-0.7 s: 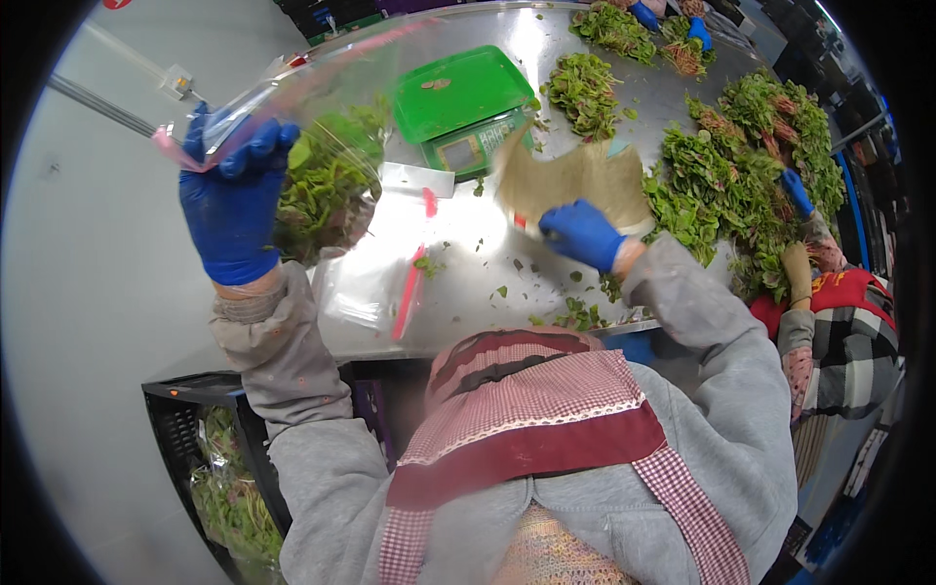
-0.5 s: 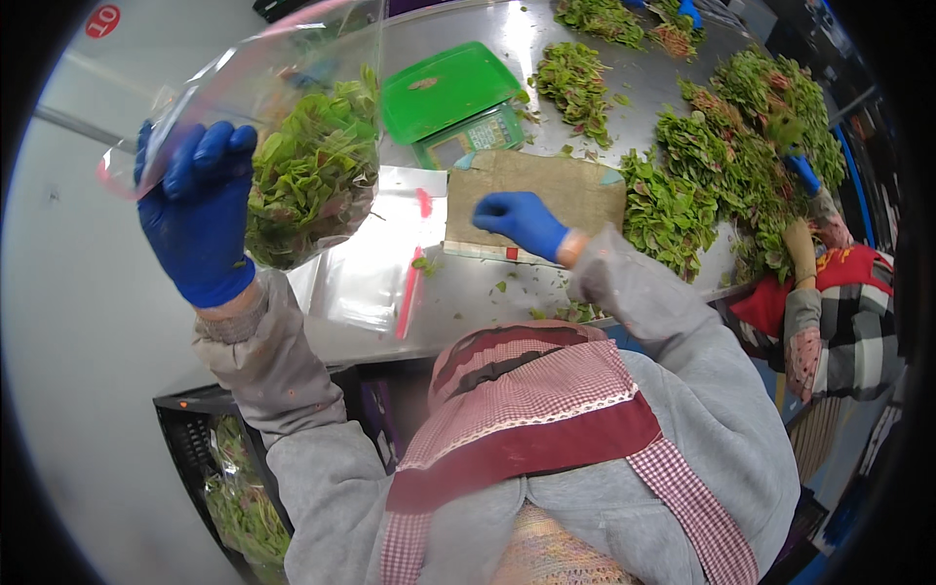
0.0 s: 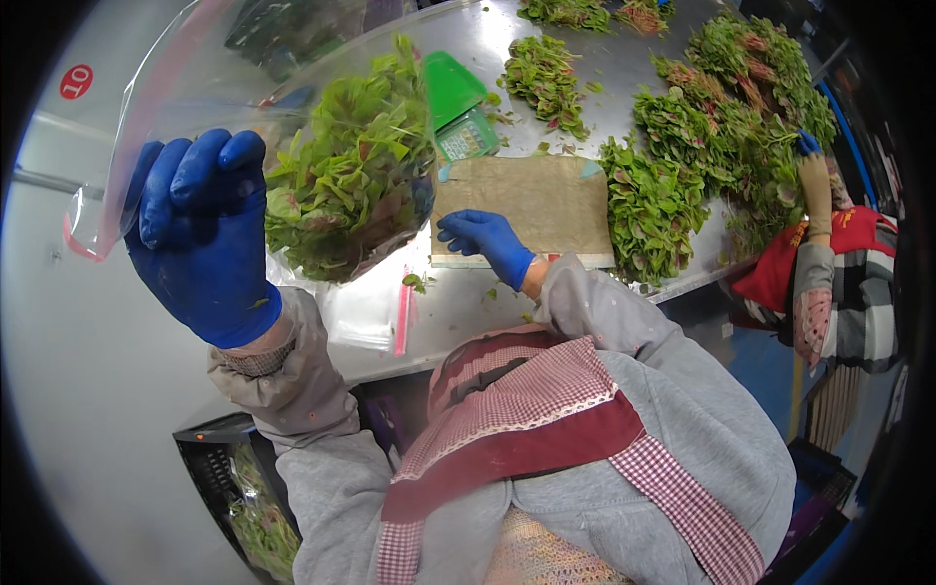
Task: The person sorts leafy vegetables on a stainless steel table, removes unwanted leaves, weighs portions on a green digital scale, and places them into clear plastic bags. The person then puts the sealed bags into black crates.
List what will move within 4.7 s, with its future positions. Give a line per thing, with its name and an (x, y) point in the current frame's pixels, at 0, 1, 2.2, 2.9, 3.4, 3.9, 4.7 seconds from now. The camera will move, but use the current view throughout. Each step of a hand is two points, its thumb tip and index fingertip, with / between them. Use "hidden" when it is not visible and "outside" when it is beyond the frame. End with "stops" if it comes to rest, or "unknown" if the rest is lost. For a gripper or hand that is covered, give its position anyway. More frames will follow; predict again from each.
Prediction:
clear plastic bag of leafy greens: (314, 146) (469, 230) (473, 223) (449, 223) (484, 127) (526, 258) (528, 253)
left hand: (139, 166)/(138, 228) (352, 277)/(352, 268) (362, 283)/(368, 292) (302, 325)/(351, 358) (386, 242)/(401, 241) (455, 355)/(462, 366) (467, 362)/(464, 368)
right hand: (447, 216)/(438, 226) (570, 187)/(568, 201) (572, 178)/(573, 178) (515, 109)/(494, 109) (578, 57)/(546, 60) (618, 340)/(604, 332) (605, 246)/(598, 239)

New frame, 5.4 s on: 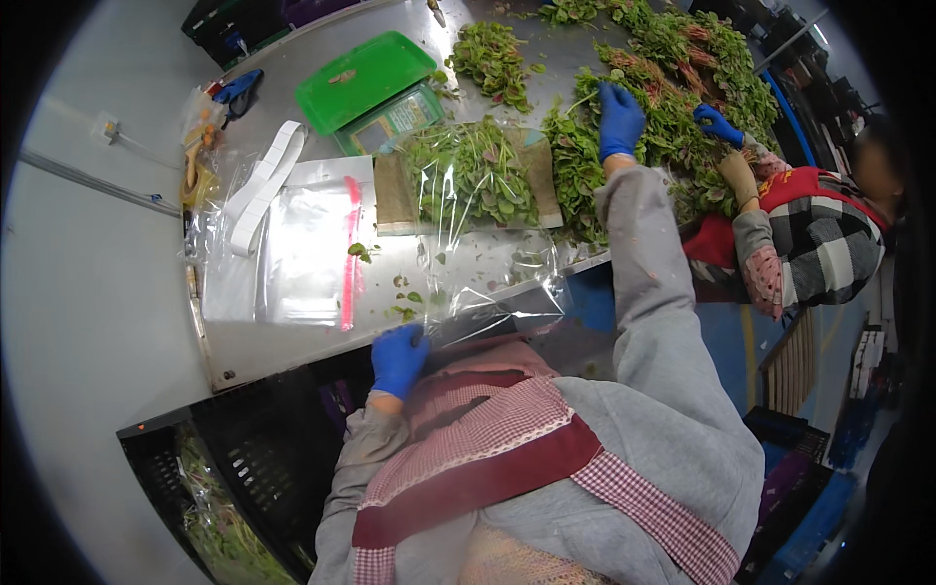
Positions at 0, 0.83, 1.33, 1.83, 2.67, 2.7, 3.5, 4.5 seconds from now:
clear plastic bag of leafy greens: (477, 212) (464, 210) (458, 198) (472, 218) (471, 224) (471, 224) (477, 216) (445, 165)
small leafy sprig: (605, 88) (469, 302) hidden hidden hidden hidden hidden hidden
left hand: (426, 339)/(416, 330) (432, 309)/(429, 299) (433, 311)/(425, 297) (440, 326)/(449, 320) (428, 329)/(441, 330) (429, 329)/(443, 330) (428, 276)/(433, 264) (346, 140)/(350, 131)
right hand: (597, 86)/(597, 86) (451, 253)/(442, 255) (456, 215)/(454, 212) (448, 326)/(446, 319) (446, 345)/(446, 337) (449, 346)/(450, 338) (550, 258)/(540, 240) (549, 179)/(544, 145)

